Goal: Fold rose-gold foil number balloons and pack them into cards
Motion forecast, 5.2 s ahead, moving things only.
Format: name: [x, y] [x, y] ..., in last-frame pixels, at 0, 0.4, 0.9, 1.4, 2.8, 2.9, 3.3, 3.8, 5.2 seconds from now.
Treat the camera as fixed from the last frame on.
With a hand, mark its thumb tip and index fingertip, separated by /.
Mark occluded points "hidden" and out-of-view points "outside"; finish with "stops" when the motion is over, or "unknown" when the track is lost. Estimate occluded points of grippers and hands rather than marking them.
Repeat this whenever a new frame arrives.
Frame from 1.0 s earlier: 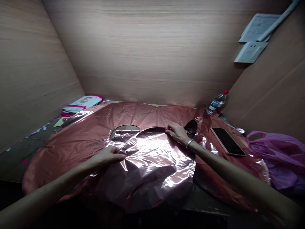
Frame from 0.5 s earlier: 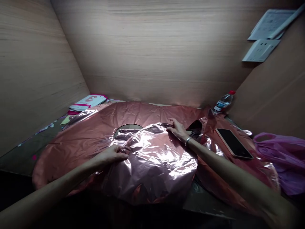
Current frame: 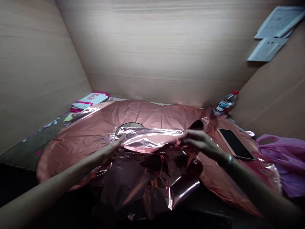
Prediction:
rose-gold foil number balloon: [152, 162] [152, 165] [153, 166] [150, 165] [145, 154] [144, 156] [144, 155] [144, 154] [141, 148]
left hand: [126, 135]/[128, 152] [129, 145]/[123, 151] [128, 155]/[122, 155] [130, 145]/[128, 132] [166, 149]/[171, 135] [166, 154]/[173, 139] [169, 141]/[173, 134] [170, 144]/[174, 136] [160, 127]/[167, 133]
right hand: [182, 140]/[183, 142] [164, 132]/[168, 134] [166, 131]/[166, 132] [165, 134]/[167, 132] [162, 116]/[163, 113] [161, 116]/[163, 113] [161, 116]/[162, 114] [164, 125]/[161, 119] [169, 149]/[159, 147]

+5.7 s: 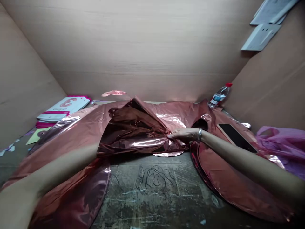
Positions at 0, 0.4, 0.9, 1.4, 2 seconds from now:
rose-gold foil number balloon: [143, 132] [142, 136] [142, 138] [152, 138] [153, 137]
right hand: [167, 137]/[174, 143] [166, 140]/[173, 141] [165, 143]/[170, 143] [169, 138]/[172, 137] [164, 147]/[163, 134]

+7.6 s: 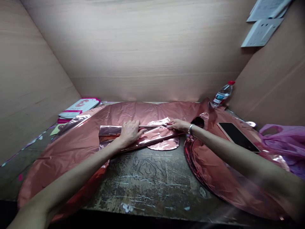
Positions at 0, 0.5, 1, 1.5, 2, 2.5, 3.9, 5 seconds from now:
rose-gold foil number balloon: [144, 136] [144, 135] [143, 135] [145, 136] [138, 137] [137, 137] [141, 136] [153, 138]
left hand: [144, 128]/[138, 126] [142, 129]/[138, 130] [142, 130]/[142, 130] [145, 132]/[146, 130] [126, 141]/[129, 132] [133, 149]/[131, 132] [152, 134]/[153, 134] [148, 108]/[149, 107]
right hand: [165, 128]/[167, 129] [164, 120]/[165, 122] [161, 121]/[163, 123] [158, 122]/[153, 115] [148, 133]/[148, 125] [147, 133]/[148, 125] [153, 126]/[150, 121] [164, 111]/[156, 109]

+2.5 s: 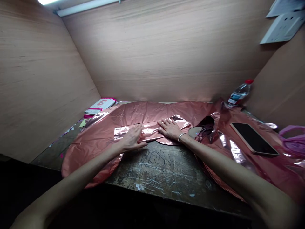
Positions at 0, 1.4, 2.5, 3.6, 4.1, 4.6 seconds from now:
rose-gold foil number balloon: [149, 132] [152, 132] [164, 129] [166, 154] [162, 158] [158, 161]
left hand: [145, 142]/[143, 127] [162, 130]/[163, 131] [160, 105]/[161, 104] [154, 142]/[160, 137] unknown
right hand: [158, 129]/[158, 123] [164, 124]/[161, 119] [173, 106]/[166, 105] unknown

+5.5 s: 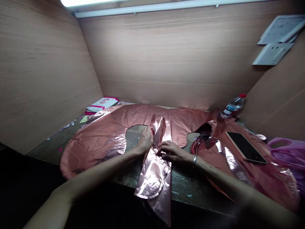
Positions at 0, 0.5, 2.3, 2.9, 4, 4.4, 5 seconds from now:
rose-gold foil number balloon: [156, 164] [155, 163] [155, 165] [155, 163] [159, 136] [156, 135] [151, 136]
left hand: [151, 136]/[154, 131] [156, 127]/[159, 123] [152, 128]/[152, 127] [160, 156]/[164, 147] [149, 128]/[160, 142] [155, 152]/[157, 151] [144, 162]/[149, 156]
right hand: [161, 157]/[158, 156] [161, 156]/[158, 155] [153, 130]/[152, 130] [166, 148]/[158, 142] [159, 139]/[158, 142] [159, 138]/[158, 143] [153, 137]/[155, 141]

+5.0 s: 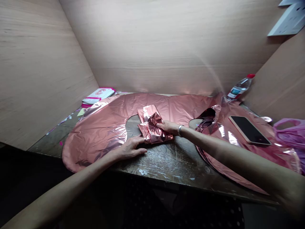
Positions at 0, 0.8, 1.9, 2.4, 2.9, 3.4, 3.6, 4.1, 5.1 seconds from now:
rose-gold foil number balloon: [152, 125] [155, 121] [153, 125] [148, 130] [150, 127] [151, 128] [151, 126] [156, 113] [156, 139]
left hand: [147, 150]/[151, 144] [155, 140]/[160, 134] [146, 117]/[153, 123] [146, 134]/[144, 133] [159, 135]/[155, 122] [153, 131]/[147, 122] [153, 131]/[144, 121] unknown

